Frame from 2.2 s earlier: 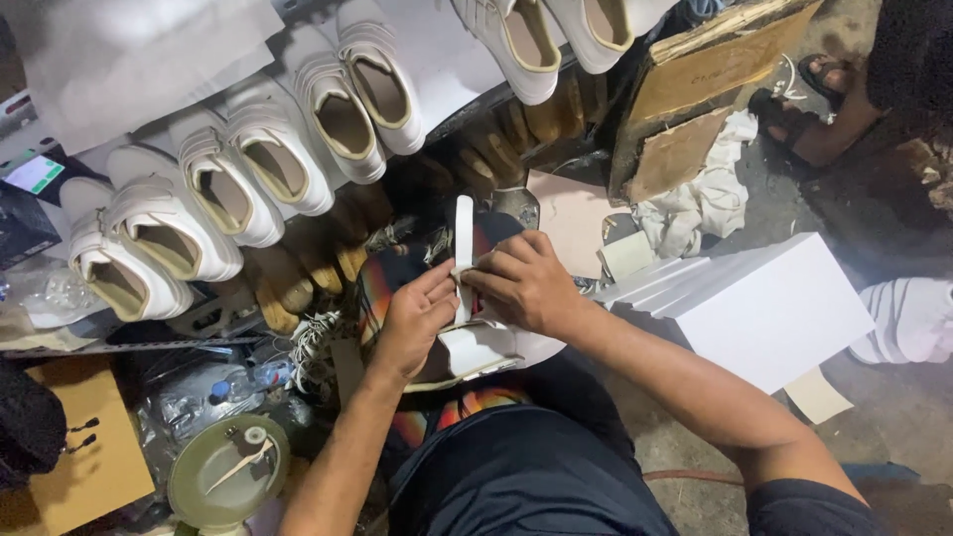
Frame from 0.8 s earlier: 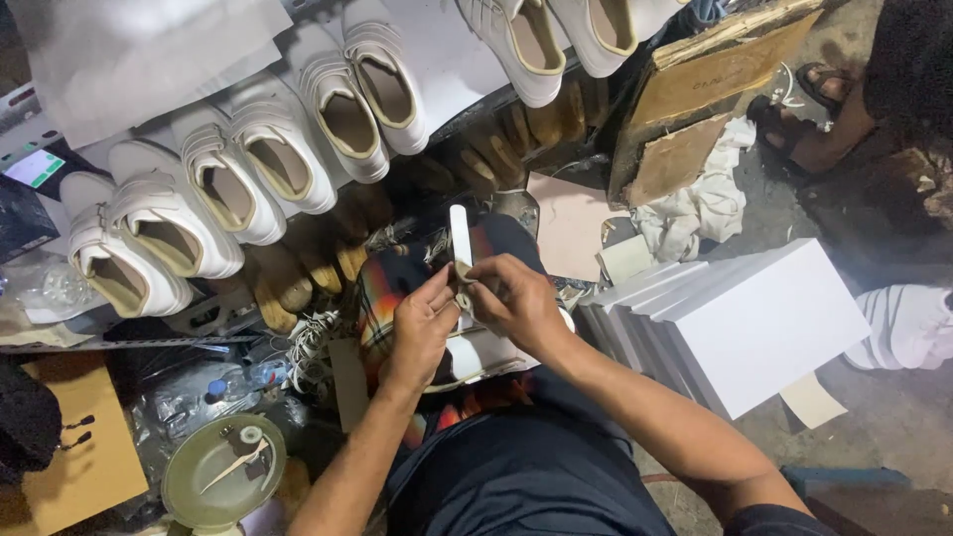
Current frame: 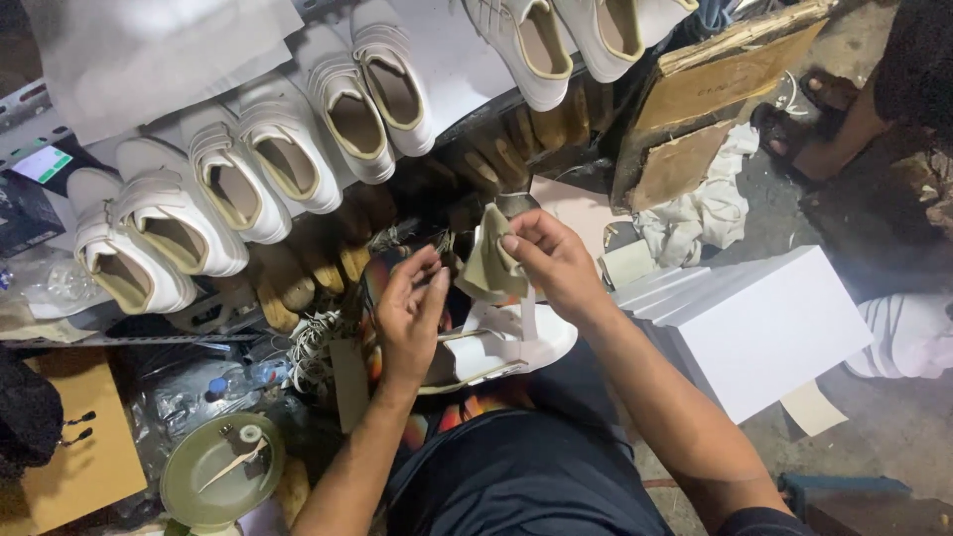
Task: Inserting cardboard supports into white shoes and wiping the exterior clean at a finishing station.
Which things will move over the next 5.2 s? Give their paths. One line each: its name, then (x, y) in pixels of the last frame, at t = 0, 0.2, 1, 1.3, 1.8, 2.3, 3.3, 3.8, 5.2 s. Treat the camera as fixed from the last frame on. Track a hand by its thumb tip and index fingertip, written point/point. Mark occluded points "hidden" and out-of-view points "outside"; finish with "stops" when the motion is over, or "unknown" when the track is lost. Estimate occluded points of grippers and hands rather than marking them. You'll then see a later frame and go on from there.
folded beige wiping cloth: (491, 259) (485, 260) (474, 263) (546, 241) (506, 279) (485, 289) (473, 297) (523, 245) (502, 258)
left hand: (440, 276)/(428, 250) (484, 273)/(464, 241) (447, 249)/(461, 242) (502, 316)/(478, 308) (460, 268)/(463, 275) (466, 269)/(465, 278) (457, 268)/(462, 279) stops
right hand: (505, 245)/(503, 235) (501, 246)/(497, 232) (488, 277)/(483, 254) (540, 228)/(553, 233) (507, 288)/(486, 271) (473, 307)/(476, 286) (455, 285)/(458, 299) (525, 232)/(525, 234) (508, 256)/(498, 245)

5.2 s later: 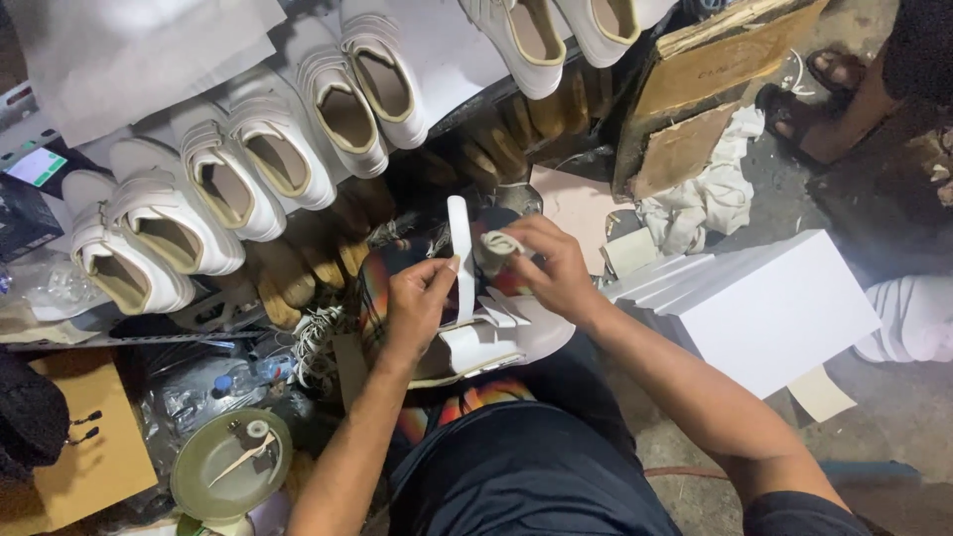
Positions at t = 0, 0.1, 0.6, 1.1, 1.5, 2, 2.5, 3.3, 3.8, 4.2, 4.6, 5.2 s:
folded beige wiping cloth: (497, 252) (487, 257) (482, 276) (483, 276) (498, 249) (498, 234) (533, 186) (512, 226) (465, 243) (464, 305) (552, 260) (626, 283)
left hand: (453, 261)/(462, 270) (463, 267)/(473, 276) (493, 292)/(492, 247) (483, 309)/(482, 250) (498, 308)/(506, 228) (487, 321)/(498, 251) (481, 310)/(487, 229) (474, 256)/(483, 241) (462, 234)/(470, 223) (456, 227)/(467, 227) (407, 256)/(416, 244) (484, 322)/(501, 341)
right hand: (503, 249)/(493, 238) (494, 254)/(484, 241) (486, 287)/(475, 274) (491, 288)/(472, 274) (504, 264)/(487, 251) (509, 259)/(482, 241) (552, 190)/(531, 161) (524, 226)/(509, 206) (484, 242)/(465, 228) (475, 314)/(461, 310) (566, 262)/(547, 248) (640, 261)/(619, 264)

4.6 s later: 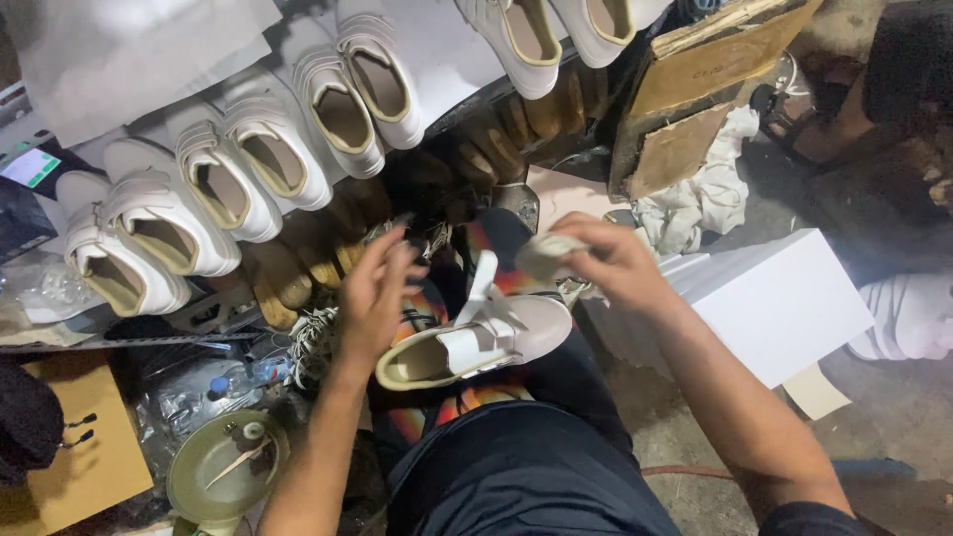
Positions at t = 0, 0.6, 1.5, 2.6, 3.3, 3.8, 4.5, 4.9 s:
white sneaker with velcro straps: (475, 344) (491, 331) (438, 349) (425, 353) stops
folded beige wiping cloth: (546, 258) (619, 280) (502, 334) (548, 304) (473, 353) (482, 356) (485, 338) (466, 342)
left hand: (401, 255)/(410, 243) (479, 321)/(496, 339) (326, 361)/(421, 312) (301, 377)/(382, 314) (325, 402)/(386, 333) (328, 403)/(394, 332) (321, 388)/(402, 326) (317, 389)/(384, 320)
right hand: (560, 260)/(542, 246) (633, 258)/(612, 262) (513, 330)/(503, 315) (548, 304)/(535, 292) (500, 349)/(477, 336) (479, 359)/(490, 337) (487, 338)/(484, 315) (472, 337)/(475, 321)

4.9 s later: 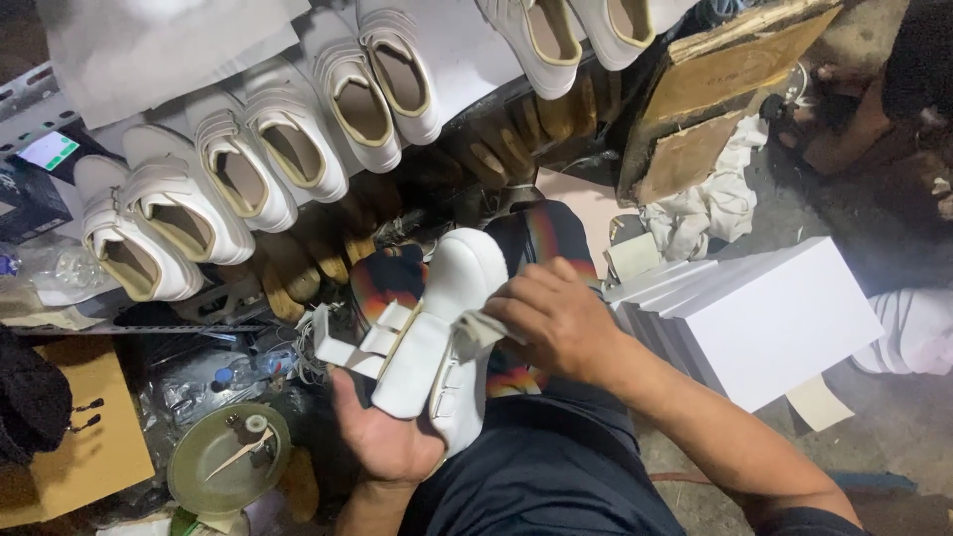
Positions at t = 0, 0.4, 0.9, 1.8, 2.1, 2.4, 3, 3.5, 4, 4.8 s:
folded beige wiping cloth: (479, 332) (466, 334) (515, 310) (502, 318) (501, 320) (509, 320) (506, 326) (518, 316) (581, 273) (518, 315)
left hand: (333, 371)/(400, 306) (334, 371)/(418, 307) (318, 376)/(374, 313) (339, 395)/(392, 329) (338, 390)/(393, 323) (333, 390)/(391, 325) (340, 393)/(397, 324) (346, 390)/(407, 324) (457, 473)/(462, 425) (466, 444)/(436, 369)
right hand: (485, 327)/(490, 311) (478, 325)/(476, 308) (524, 313)/(513, 301) (495, 324)/(490, 318) (500, 327)/(503, 321) (511, 321)/(510, 302) (507, 331)/(506, 310) (521, 313)/(507, 299) (571, 278)/(569, 269) (517, 322)/(509, 320)

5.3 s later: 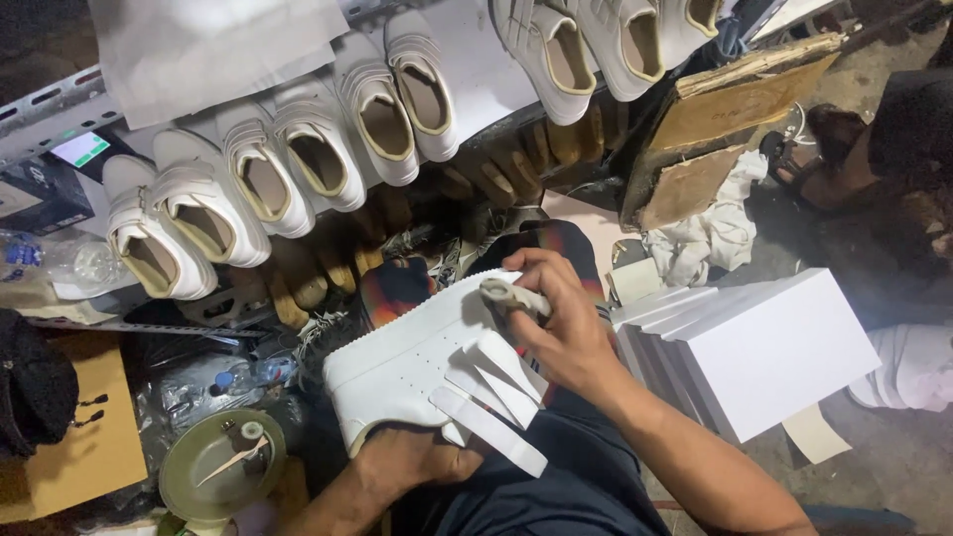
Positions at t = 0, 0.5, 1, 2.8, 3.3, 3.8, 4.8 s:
white sneaker with velcro straps: (432, 362) (429, 362) (423, 367) (419, 320) (422, 346) (441, 372) (448, 331)
folded beige wiping cloth: (509, 301) (508, 308) (505, 317) (508, 267) (509, 254) (507, 350) (449, 452)
left hand: (487, 416)/(480, 390) (482, 428)/(474, 432) (474, 441)/(478, 408) (389, 382)/(410, 355) (310, 355)/(356, 300) (346, 368)/(395, 318) (381, 302)/(450, 290)
right hand: (514, 307)/(519, 305) (510, 318)/(516, 313) (508, 331)/(511, 323) (539, 263)/(509, 242) (507, 265)/(495, 249) (515, 354)/(487, 342) (457, 440)/(451, 441)

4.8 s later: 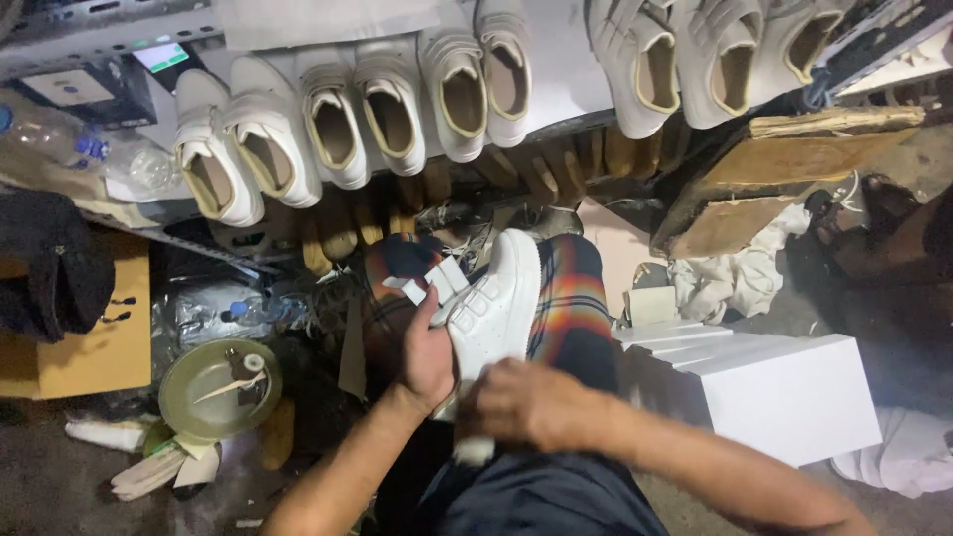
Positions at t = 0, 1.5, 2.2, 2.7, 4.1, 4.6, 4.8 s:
white sneaker with velcro straps: (488, 316) (470, 311) (473, 321) (484, 325) (488, 322) (473, 325) (468, 320)
folded beige wiping cloth: (474, 432) (470, 373) (497, 321) (516, 254) (562, 209) (497, 211) (488, 193)
left hand: (434, 274)/(496, 276) (409, 277)/(475, 272) (417, 270)/(479, 270) (422, 283)/(480, 282) (428, 294)/(487, 284) (458, 357)/(465, 361) (472, 356)/(466, 380)
right hand: (486, 422)/(475, 421) (493, 367)/(493, 365) (507, 333)/(508, 332) (525, 276)/(535, 270) (566, 218)/(551, 197) (499, 213)/(488, 204) (494, 199)/(487, 190)

